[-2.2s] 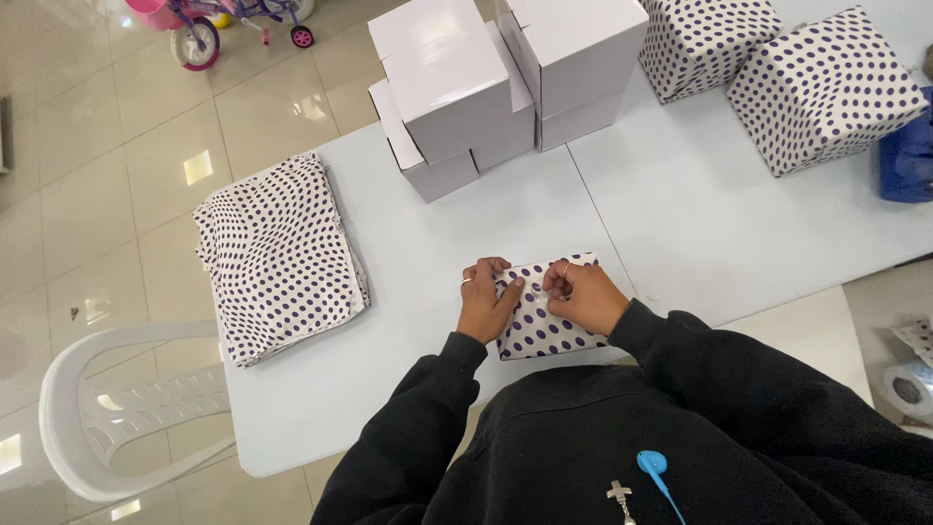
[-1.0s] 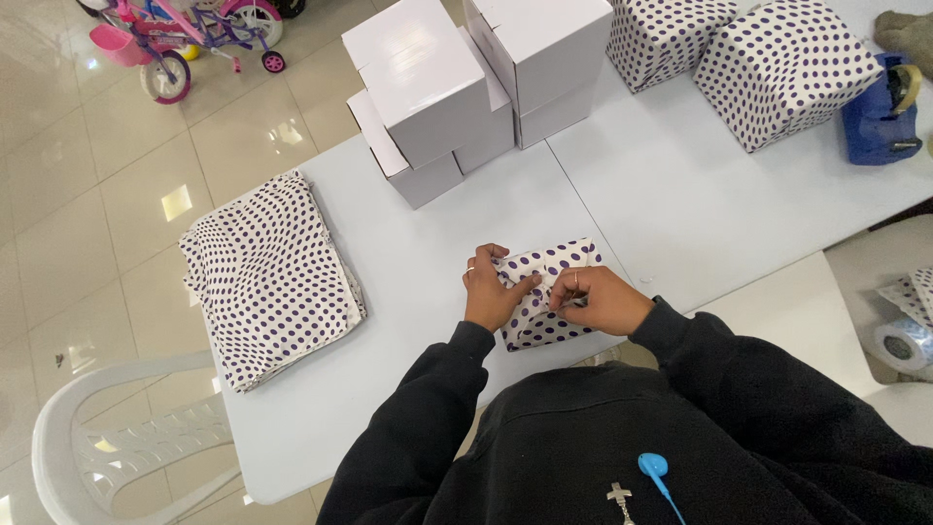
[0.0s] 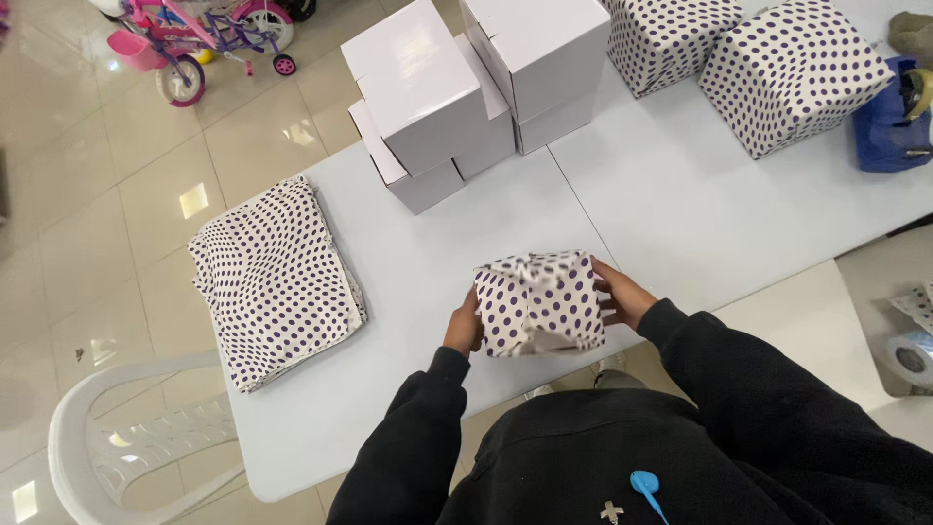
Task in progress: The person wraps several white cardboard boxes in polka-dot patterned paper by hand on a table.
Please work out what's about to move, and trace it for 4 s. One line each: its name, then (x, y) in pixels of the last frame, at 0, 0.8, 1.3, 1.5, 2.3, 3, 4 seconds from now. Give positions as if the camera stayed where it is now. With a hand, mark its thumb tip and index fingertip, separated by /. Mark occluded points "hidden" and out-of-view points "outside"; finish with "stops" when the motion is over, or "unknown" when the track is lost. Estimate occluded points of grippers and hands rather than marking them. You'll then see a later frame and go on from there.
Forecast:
polka-dot wrapping sheet: (539, 305) (513, 299) (488, 305) (483, 315) (460, 312) (446, 316) (448, 302)
left hand: (476, 289)/(493, 316) (478, 268)/(477, 254) (532, 328)/(492, 290) (499, 352)/(460, 349) (495, 343)/(458, 367) (475, 340)/(468, 343) (447, 310)/(460, 319)
right hand: (584, 254)/(584, 263) (570, 367)/(559, 367) (580, 345)/(561, 337) (581, 302)/(555, 264) (499, 290)/(478, 276) (482, 305)/(466, 289) (495, 328)/(470, 321)

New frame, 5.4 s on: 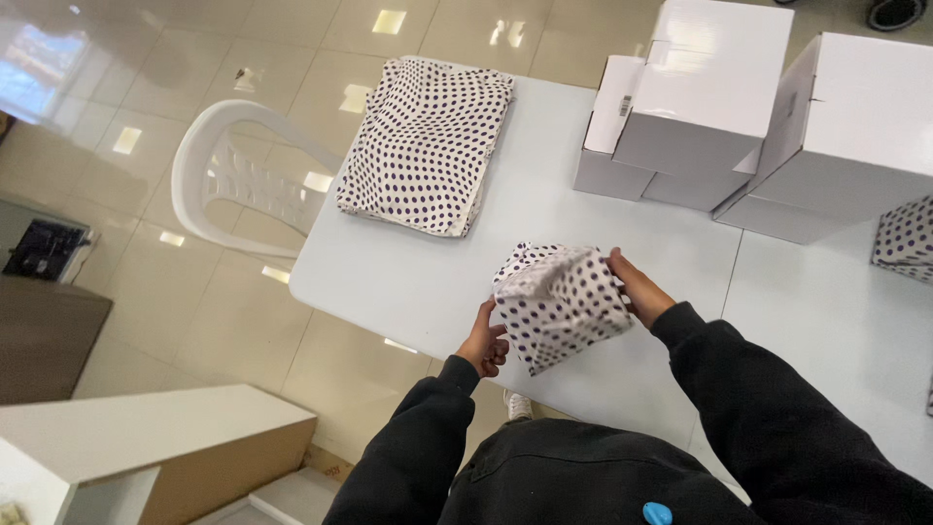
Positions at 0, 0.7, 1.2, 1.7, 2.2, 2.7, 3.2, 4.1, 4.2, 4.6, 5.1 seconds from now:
polka-dot wrapping sheet: (561, 303) (565, 316) (548, 319) (557, 322) (558, 324) (557, 320) (553, 321) (556, 315) (559, 314) (561, 310) (566, 304)
left hand: (493, 297)/(515, 328) (515, 288)/(530, 273) (498, 296)/(507, 283) (528, 315)/(540, 289) (529, 314)/(542, 286) (532, 325)/(536, 285) (491, 347)/(492, 297) (480, 349)/(469, 364) (478, 349)/(467, 363) (482, 346)/(469, 362) (488, 349)/(471, 362)
right hand: (613, 241)/(595, 260) (584, 352)/(593, 348) (563, 311)/(573, 312) (567, 311)/(571, 315) (566, 316)/(563, 307) (572, 329)/(567, 324) (638, 402)/(635, 395) (551, 416)/(562, 412) (554, 419)/(563, 414) (498, 397)/(504, 381) (484, 383)/(498, 379)

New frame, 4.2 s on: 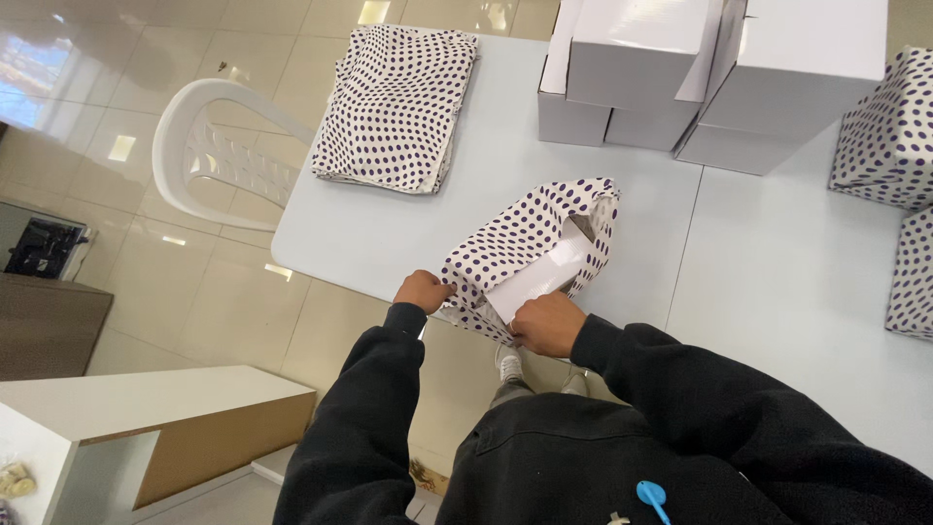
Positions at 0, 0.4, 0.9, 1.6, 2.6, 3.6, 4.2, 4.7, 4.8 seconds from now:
polka-dot wrapping sheet: (522, 245) (524, 243) (528, 236) (528, 239) (519, 265) (550, 319) (574, 301) (514, 241) (513, 238)
left hand: (450, 288)/(439, 301) (453, 285)/(440, 299) (459, 288)/(443, 300) (463, 293)/(446, 300) (441, 254)/(428, 258) (621, 221)/(622, 217) (582, 214)/(596, 160) (511, 320)/(518, 298) (511, 322)/(518, 298)
right hand: (516, 338)/(526, 334) (466, 324)/(473, 312) (452, 313)/(466, 310) (455, 316)/(462, 313) (571, 365)/(582, 387) (624, 226)/(633, 229) (673, 256)/(692, 252) (540, 275)/(551, 269) (535, 273)/(546, 267)

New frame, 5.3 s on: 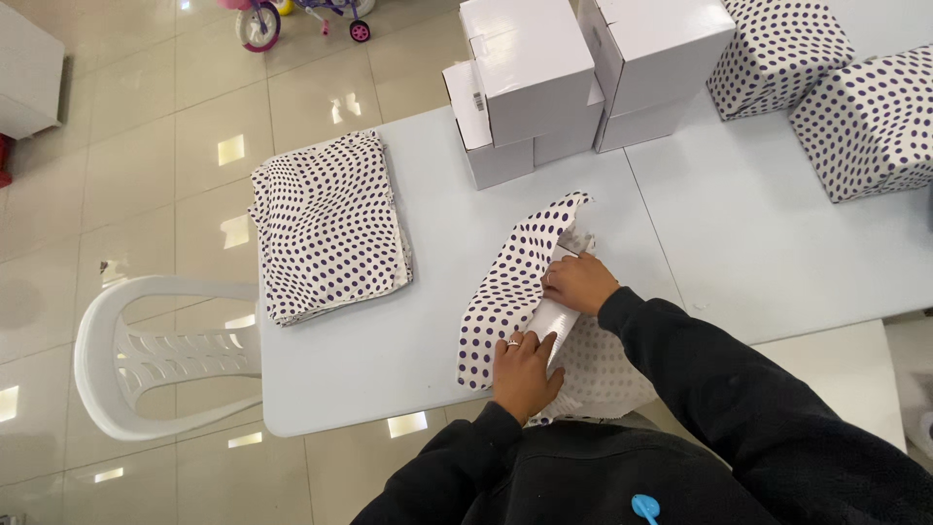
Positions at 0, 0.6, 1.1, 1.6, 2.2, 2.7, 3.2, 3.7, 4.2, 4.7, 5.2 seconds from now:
polka-dot wrapping sheet: (513, 289) (594, 346) (600, 333) (535, 287) (535, 287) (535, 287) (535, 287) (535, 287) (546, 303) (503, 309) (474, 339)
white cardboard box: (551, 318) (551, 318) (551, 318) (541, 294) (724, 187) (739, 187) (733, 175) (725, 178) stops
left hand: (561, 372)/(553, 338) (486, 299)/(452, 262) (433, 330)/(420, 319) (471, 309)/(474, 315) (596, 209)/(599, 191) (674, 237)/(650, 227) (675, 240)/(654, 240) (646, 237)/(647, 236) (579, 456)/(594, 390) (463, 422)/(467, 433) (403, 433)/(412, 418)
right hand: (546, 296)/(552, 289) (606, 283)/(584, 256) (679, 276)/(670, 251) (578, 273)/(595, 267) (789, 202)/(807, 203) (804, 193)/(818, 205) (804, 180)/(815, 199) (746, 233)/(756, 233) (713, 259)/(707, 244) (670, 299)/(665, 256) (572, 320)/(566, 288)

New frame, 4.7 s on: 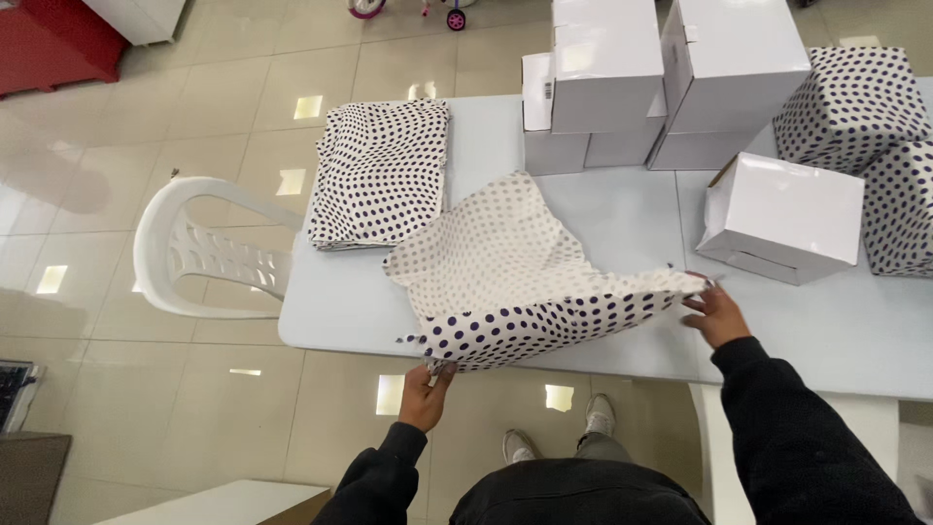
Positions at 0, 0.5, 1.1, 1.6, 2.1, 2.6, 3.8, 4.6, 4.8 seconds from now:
polka-dot wrapping sheet: (518, 284) (483, 308) (485, 294) (475, 284) (506, 283) (519, 281) (545, 282) (369, 139) (372, 168)
left hand: (452, 363)/(453, 376) (396, 364)/(407, 356) (412, 331)/(410, 336) (394, 318)/(390, 328) (424, 306)/(423, 320) (448, 344)/(443, 340) (466, 309)/(460, 311) (335, 206)/(326, 207) (363, 221)/(353, 238)
right hand: (679, 316)/(685, 274) (578, 311)/(582, 283) (553, 257)/(566, 257) (558, 256)/(570, 248) (597, 291)/(604, 278) (616, 310)/(615, 304) (622, 320)/(648, 297) (633, 357)/(643, 359) (639, 373)/(646, 376)

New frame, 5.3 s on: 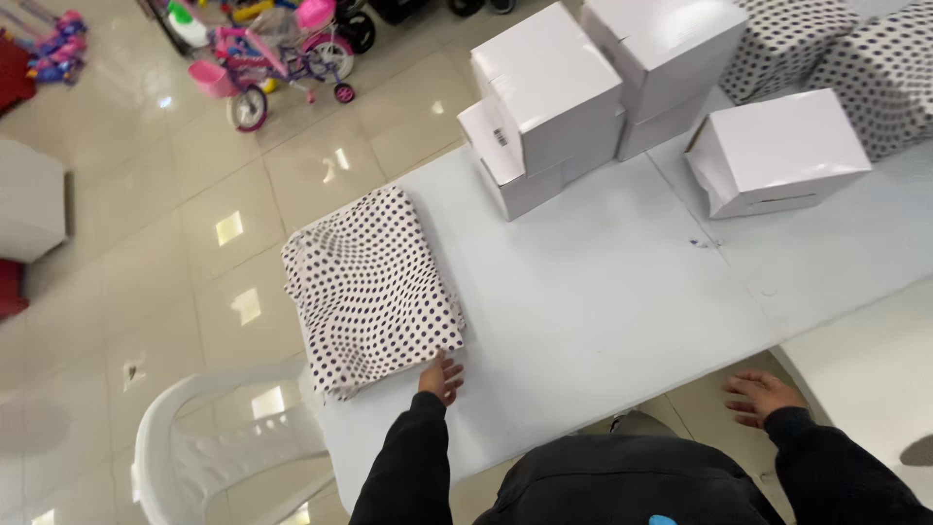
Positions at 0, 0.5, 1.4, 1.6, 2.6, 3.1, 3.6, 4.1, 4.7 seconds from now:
polka-dot wrapped box: (879, 80) (879, 80) (834, 129) (838, 142) (620, 270) (597, 312) (600, 303) (587, 313) (584, 313)
left hand: (441, 349)/(456, 359) (607, 358)/(598, 361) outside/(898, 96) outside/(911, 78) (692, 241)/(657, 226) (569, 309)/(568, 300) (629, 308)/(601, 307) (629, 306)/(593, 296) (644, 286)/(603, 273)
right hand: (731, 378)/(734, 374) (779, 378)/(777, 375) outside outside (831, 248)/(812, 195) (704, 363)/(694, 310) (698, 341)/(680, 309) (696, 350)/(674, 314) (696, 346)/(670, 312)

